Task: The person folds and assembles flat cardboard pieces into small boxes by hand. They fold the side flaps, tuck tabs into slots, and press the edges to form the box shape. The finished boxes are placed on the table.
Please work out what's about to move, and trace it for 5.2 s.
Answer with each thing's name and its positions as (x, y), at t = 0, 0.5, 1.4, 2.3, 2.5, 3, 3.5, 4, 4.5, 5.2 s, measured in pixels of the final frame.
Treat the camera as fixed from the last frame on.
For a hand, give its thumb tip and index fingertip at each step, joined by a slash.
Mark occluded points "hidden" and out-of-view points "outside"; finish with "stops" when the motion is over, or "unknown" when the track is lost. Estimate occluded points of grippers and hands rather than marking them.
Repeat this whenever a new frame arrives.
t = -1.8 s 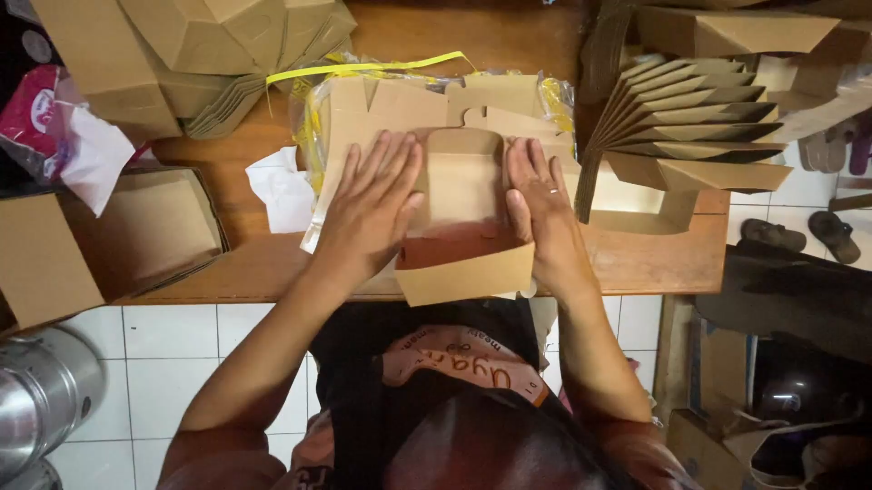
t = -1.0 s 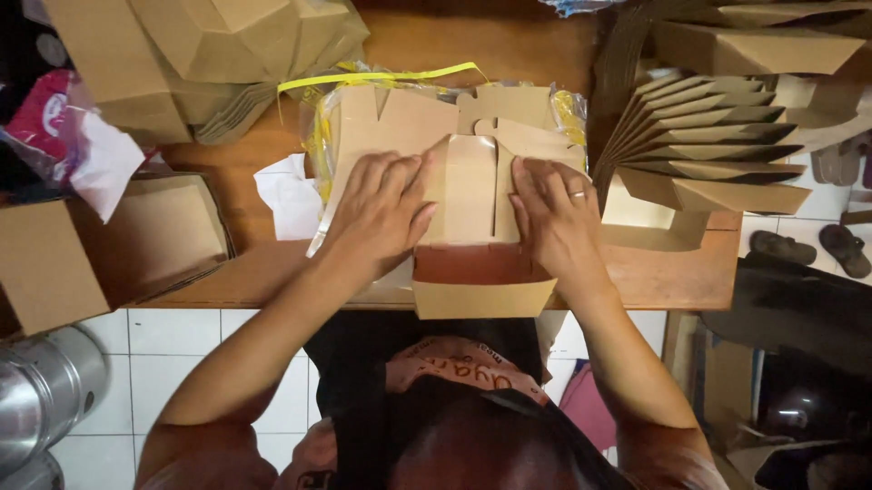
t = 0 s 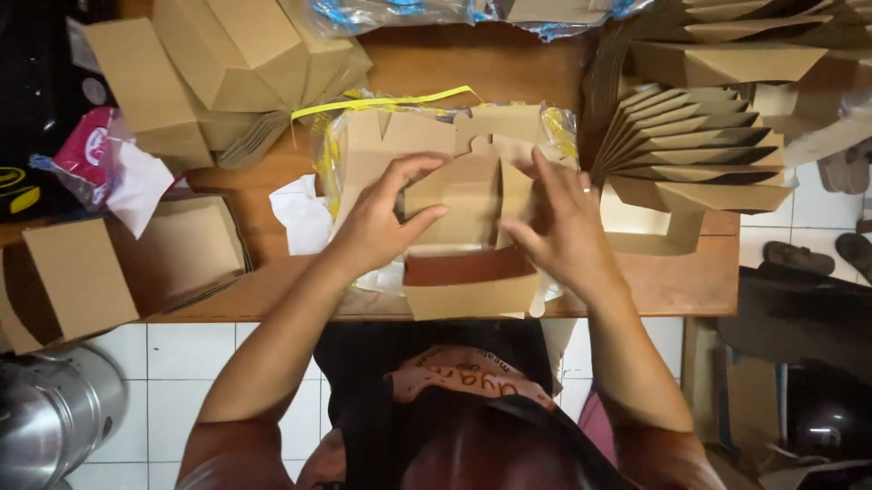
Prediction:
folded brown cardboard box with lid: (466, 238) (478, 251) (696, 292) (698, 197) (691, 193) (676, 199) (660, 197) (650, 206) stops
die-cut brown cardboard box blank: hidden (448, 197) (448, 197) (448, 197) (448, 197) (448, 197) (448, 197) (448, 197) (459, 213) (463, 208)
left hand: (450, 212)/(442, 156) (411, 257)/(429, 228) (617, 328)/(615, 257) (616, 211)/(620, 165) (605, 202)/(615, 161) (608, 197)/(613, 156) (589, 200)/(602, 158) (455, 229)/(452, 189) (383, 228)/(347, 181) (410, 318)/(416, 273)
right hand: (496, 227)/(533, 144) (523, 258)/(522, 249) (708, 294)/(754, 275) (741, 220)/(794, 185) (730, 218)/(778, 182) (703, 233)/(758, 188) (673, 230)/(697, 190) (616, 251)/(608, 234) (404, 302)/(387, 245) (426, 316)/(422, 270)

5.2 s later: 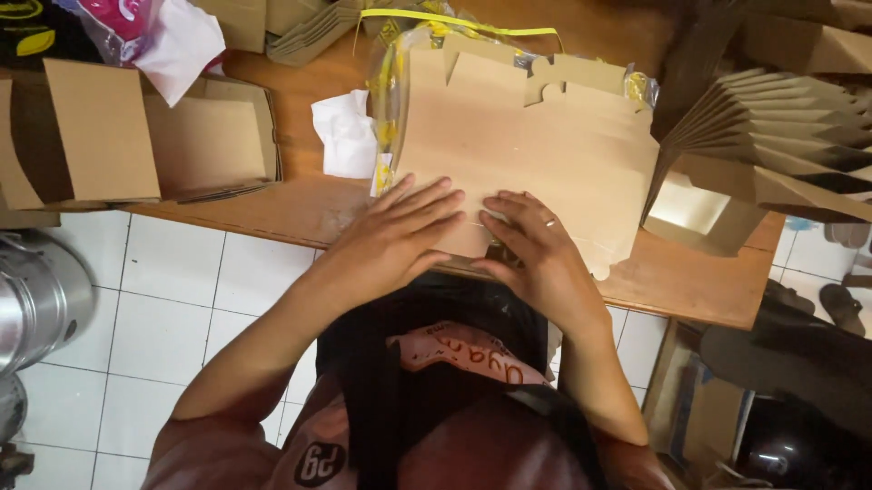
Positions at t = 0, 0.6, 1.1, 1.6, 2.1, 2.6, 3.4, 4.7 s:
left hand: (450, 265)/(468, 219) (434, 244)/(459, 221) (447, 218)/(443, 184) (462, 253)/(455, 205) (406, 254)/(424, 214) (400, 223)/(406, 214) (418, 205)/(391, 158) (430, 93)/(411, 36)
right hand: (469, 265)/(479, 215) (487, 254)/(482, 236) (462, 221)/(466, 197) (459, 220)/(515, 134) (476, 224)/(527, 142) (476, 228)/(525, 146) (478, 226)/(527, 146) (451, 162)/(483, 53)

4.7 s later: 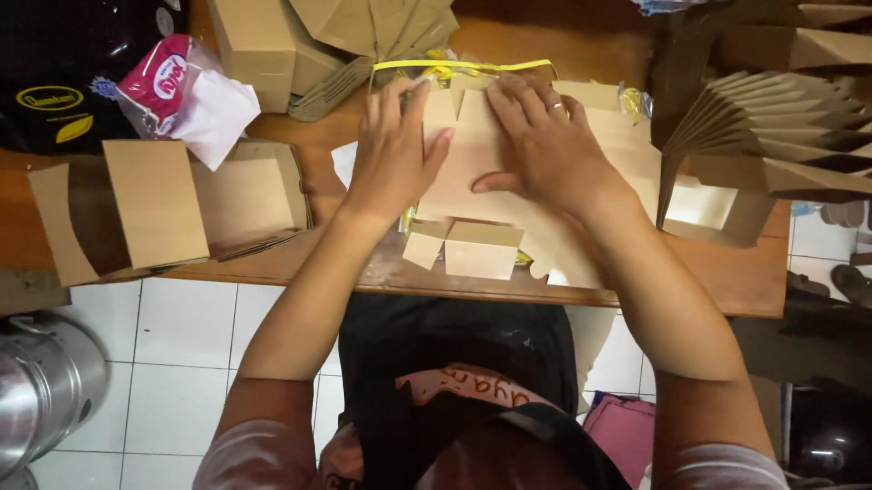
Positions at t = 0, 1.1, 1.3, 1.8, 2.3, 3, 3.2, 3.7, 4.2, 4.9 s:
left hand: (450, 131)/(428, 83) (457, 138)/(454, 105) (452, 151)/(453, 107) (451, 142)/(470, 96) (464, 151)/(479, 128) (487, 143)/(483, 122) (492, 144)/(495, 121) (507, 144)/(507, 116) (499, 141)/(505, 128) (486, 143)/(535, 129)
right hand: (474, 191)/(493, 90) (473, 189)/(504, 115) (472, 191)/(518, 92) (471, 194)/(523, 84) (476, 190)/(490, 128) (544, 172)/(577, 109) (546, 171)/(577, 108) (537, 170)/(559, 107) (539, 170)/(573, 99) (541, 170)/(547, 150)

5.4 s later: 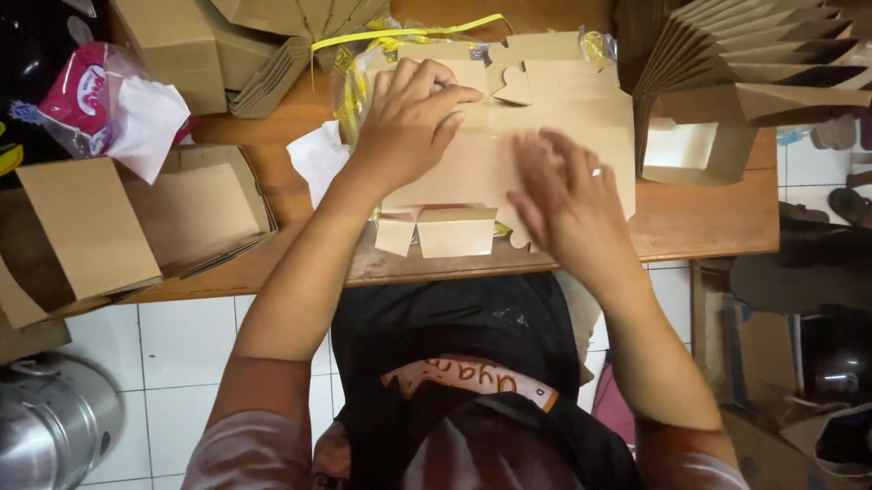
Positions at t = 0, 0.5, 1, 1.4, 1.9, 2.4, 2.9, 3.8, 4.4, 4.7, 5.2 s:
left hand: (454, 117)/(477, 100) (490, 186)/(499, 171) (518, 250)/(515, 213) (509, 244)/(514, 220) (505, 211)/(500, 207) (516, 241)/(508, 205) (537, 253)/(516, 177) (534, 228)/(563, 204) (563, 260)/(556, 209) (565, 264)/(559, 199) (578, 250)/(562, 201)
right hand: (511, 196)/(522, 135) (516, 250)/(523, 206) (513, 253)/(521, 202) (527, 236)/(523, 217) (521, 218)/(524, 200) (528, 211)/(557, 143) (556, 264)/(561, 193) (566, 199)/(590, 153) (574, 201)/(609, 136) (579, 200)/(607, 175) (583, 230)/(585, 201)

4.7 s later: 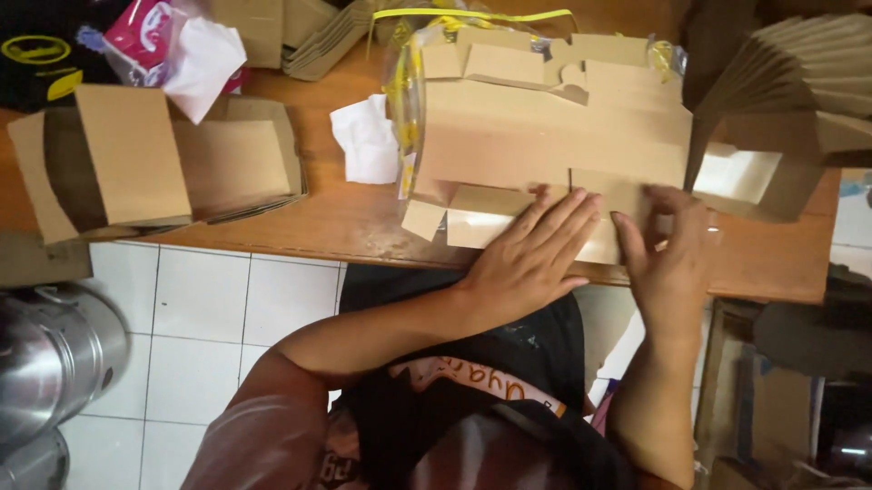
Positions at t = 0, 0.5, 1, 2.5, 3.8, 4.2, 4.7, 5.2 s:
die-cut brown cardboard box blank: (545, 152) (548, 151) (542, 170) (537, 157) (540, 162) (537, 159) (536, 144) (515, 140)
left hand: (592, 278)/(599, 209) (608, 266)/(601, 213) (581, 261)/(568, 229) (573, 256)/(569, 232) (593, 209)/(623, 156) (597, 191)/(606, 134) (613, 185)/(593, 110) (579, 194)/(569, 111)
right hand: (619, 214)/(653, 192) (617, 246)/(625, 216) (618, 210)/(631, 182) (620, 143)/(643, 147) (607, 214)/(628, 165) (616, 174)/(623, 120) (630, 141)/(619, 95) (629, 136)/(633, 95)

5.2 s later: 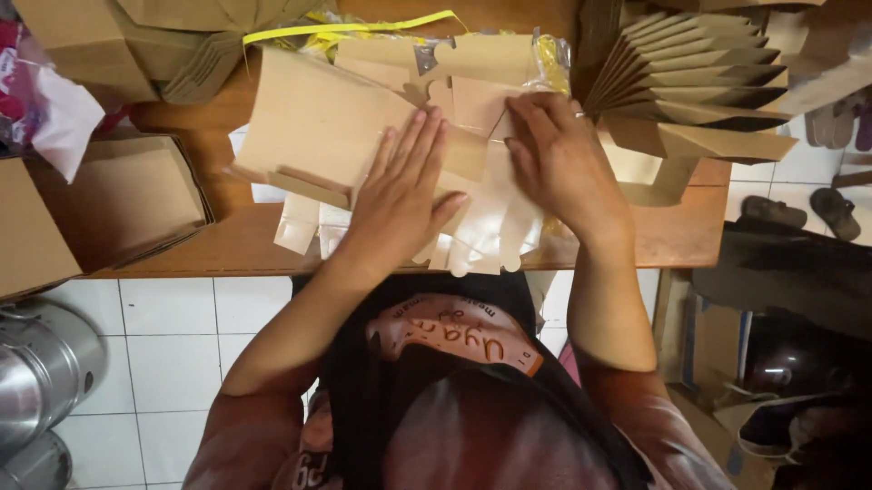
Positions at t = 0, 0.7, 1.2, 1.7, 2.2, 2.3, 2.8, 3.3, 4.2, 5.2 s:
left hand: (469, 202)/(448, 126) (459, 192)/(436, 120) (457, 195)/(439, 120) (468, 174)/(438, 108) (463, 168)/(456, 122) (466, 195)/(488, 169) (458, 209)/(469, 161) (466, 207)/(478, 202) (471, 252)/(454, 241) (476, 227)/(467, 190)
right hand: (508, 145)/(509, 104) (466, 184)/(492, 150) (483, 185)/(496, 146) (454, 274)/(461, 210) (468, 244)/(466, 209) (461, 251)/(465, 209) (460, 255)/(462, 209) (482, 229)/(468, 206) (469, 220)/(473, 214) (495, 225)/(517, 170)

